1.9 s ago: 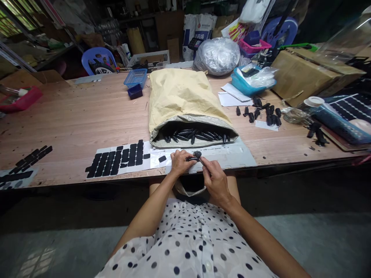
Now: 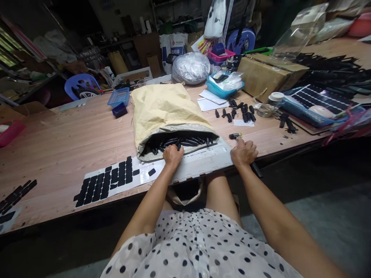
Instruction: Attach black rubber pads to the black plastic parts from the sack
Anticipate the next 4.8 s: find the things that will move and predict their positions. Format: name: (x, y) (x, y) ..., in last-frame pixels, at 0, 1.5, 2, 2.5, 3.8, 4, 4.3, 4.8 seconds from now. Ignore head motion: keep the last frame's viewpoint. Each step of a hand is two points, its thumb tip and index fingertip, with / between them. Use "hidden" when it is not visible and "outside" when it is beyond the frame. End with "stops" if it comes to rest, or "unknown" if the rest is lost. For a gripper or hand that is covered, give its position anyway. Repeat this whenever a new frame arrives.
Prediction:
small hammer: (237, 138) (189, 163) (191, 164) (240, 137) (237, 137) (238, 136) (237, 137) (219, 147)
black plastic part: (178, 146) (184, 165) (186, 165) (187, 165) hidden hidden hidden hidden
black plastic part: hidden hidden hidden hidden (154, 150) (167, 155) (183, 165) (184, 164)
left hand: (180, 147)/(179, 150) (186, 167)/(186, 165) (186, 167)/(186, 165) (186, 168)/(186, 166) (154, 153)/(153, 150) (166, 159)/(165, 154) (183, 168)/(185, 164) (185, 168)/(186, 163)
right hand: (237, 145)/(236, 140) (194, 171)/(187, 164) (197, 171)/(190, 164) (241, 144)/(239, 137) (237, 144)/(237, 137) (238, 144)/(237, 137) (238, 144)/(237, 137) (220, 155)/(218, 146)

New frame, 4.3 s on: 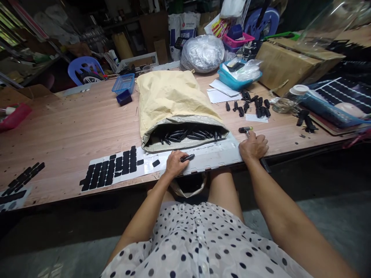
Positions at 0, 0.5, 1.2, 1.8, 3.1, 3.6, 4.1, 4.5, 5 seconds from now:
small hammer: (246, 133) (227, 142) (198, 155) (248, 133) (244, 133) (245, 135) (244, 134) (244, 133) (200, 156)
black plastic part: (187, 158) (188, 157) (190, 157) (190, 158) (197, 174) hidden hidden hidden hidden
black plastic part: hidden hidden hidden hidden hidden hidden (178, 135) (190, 159) (191, 159)
left hand: (187, 161)/(189, 157) (189, 161)/(190, 156) (191, 160)/(192, 156) (190, 161)/(191, 156) (200, 178)/(203, 167) (190, 113)/(191, 108) (176, 138)/(176, 137) (188, 162)/(189, 160) (190, 162)/(191, 159)
right hand: (246, 140)/(246, 133) (227, 151)/(226, 141) (204, 164)/(196, 156) (247, 143)/(246, 135) (243, 141)/(244, 135) (242, 141)/(244, 135) (243, 142)/(244, 136) (247, 141)/(245, 135) (206, 163)/(200, 156)

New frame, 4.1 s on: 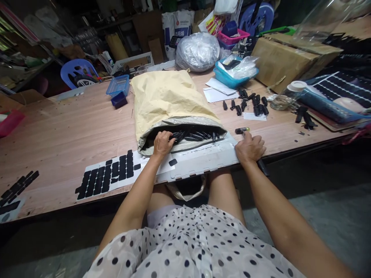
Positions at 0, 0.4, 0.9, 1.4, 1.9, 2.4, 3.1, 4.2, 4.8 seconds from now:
small hammer: (243, 133) (243, 132) (199, 158) (198, 159) (246, 129) (243, 132) (240, 132) (243, 131) (196, 158)
black plastic part: (176, 137) (189, 161) (190, 161) (191, 161) (191, 160) (193, 183) hidden hidden hidden
left hand: (174, 140)/(174, 139) (187, 164)/(188, 162) (189, 164)/(190, 161) (190, 163)/(191, 161) (190, 164)/(191, 161) (191, 184)/(194, 179) (216, 136)/(211, 136) (186, 165)/(186, 161) (191, 164)/(191, 161)
right hand: (242, 141)/(243, 134) (246, 140)/(244, 134) (204, 166)/(198, 158) (202, 168)/(195, 160) (247, 139)/(245, 130) (245, 139)/(243, 133) (241, 140)/(240, 133) (245, 139)/(243, 132) (201, 166)/(194, 157)

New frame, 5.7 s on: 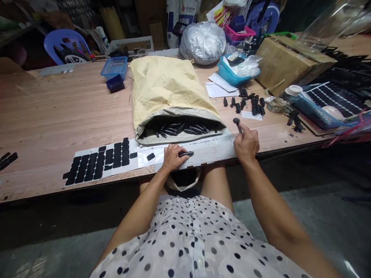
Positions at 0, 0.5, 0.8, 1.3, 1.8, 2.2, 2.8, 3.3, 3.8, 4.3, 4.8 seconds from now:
small hammer: (239, 126) (233, 128) (235, 128) (234, 128) (234, 127) (232, 127) (230, 129) (232, 128) (234, 129) (210, 148) (190, 154)
black plastic part: (186, 154) (187, 179) (188, 173) hidden hidden hidden hidden hidden hidden hidden hidden
black plastic part: hidden hidden hidden (178, 130) (182, 157) (180, 157) (176, 160) (180, 156) (185, 156) (188, 155) (189, 153)
left hand: (187, 157)/(187, 154) (187, 177)/(188, 173) (188, 173)/(189, 165) (177, 132)/(177, 132) (182, 159)/(181, 157) (181, 161)/(180, 155) (177, 161)/(175, 158) (179, 158)/(179, 156) (183, 158)/(183, 153) (187, 157)/(186, 154) (188, 157)/(188, 155)
right hand: (238, 135)/(237, 126) (234, 135)/(233, 128) (234, 135)/(234, 128) (233, 135)/(232, 129) (231, 134)/(232, 128) (230, 135)/(232, 128) (228, 137)/(229, 130) (231, 135)/(231, 129) (234, 135)/(236, 128) (215, 154)/(211, 145) (197, 161)/(189, 154)

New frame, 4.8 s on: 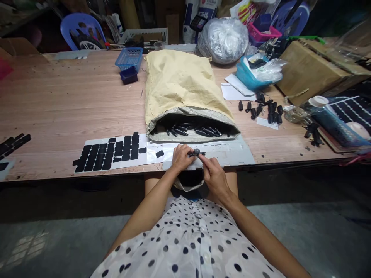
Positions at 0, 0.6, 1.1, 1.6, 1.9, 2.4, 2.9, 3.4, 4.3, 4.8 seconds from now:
small hammer: (198, 154) (241, 138) (251, 138) (251, 139) (249, 139) (247, 139) (248, 138) (200, 154) (222, 142) (249, 136)
black plastic part: (196, 154) (198, 154) (196, 159) (189, 172) hidden hidden hidden hidden hidden hidden
black plastic part: hidden hidden hidden hidden hidden (168, 133) (186, 154) stops
left hand: (195, 157)/(194, 155) (196, 157)/(195, 154) (194, 163)/(195, 160) (189, 175)/(192, 174) (164, 133)/(166, 133) (170, 137)/(170, 136) (186, 157)/(186, 153) stops
right hand: (205, 163)/(197, 154) (241, 149)/(238, 139) (252, 146)/(250, 139) (250, 147)/(250, 140) (248, 147)/(249, 141) (248, 146)/(247, 140) (250, 146)/(249, 139) (204, 162)/(198, 153) (225, 151)/(220, 141) (248, 145)/(247, 138)

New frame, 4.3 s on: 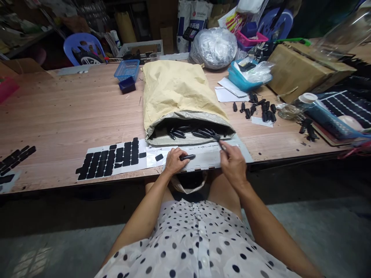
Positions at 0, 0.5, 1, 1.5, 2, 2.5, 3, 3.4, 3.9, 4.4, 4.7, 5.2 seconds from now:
small hammer: (220, 143) (246, 135) (244, 136) (243, 136) (244, 136) (248, 135) (196, 152) (198, 151) (245, 136) (247, 135) (247, 136) (244, 135)
black plastic part: (187, 157) (187, 157) (190, 179) hidden hidden hidden hidden hidden hidden hidden hidden hidden
black plastic part: hidden hidden hidden hidden (180, 150) (187, 156) (188, 155) (189, 154) (188, 155) (197, 184) hidden hidden
left hand: (186, 160)/(187, 158) (187, 160)/(187, 158) (191, 183)/(193, 178) (167, 133)/(166, 134) (179, 152)/(181, 148) (187, 158)/(187, 155) (188, 157)/(189, 155) (189, 157)/(190, 155) (188, 157)/(189, 155) (194, 183)/(196, 181) (188, 183)/(192, 177) (171, 136)/(176, 136)
right hand: (223, 151)/(218, 142) (246, 144)/(245, 137) (244, 143)/(244, 137) (242, 143)/(243, 137) (242, 143)/(243, 137) (246, 144)/(245, 136) (202, 160)/(194, 152) (203, 161)/(196, 153) (244, 146)/(242, 137) (246, 143)/(245, 137) stops

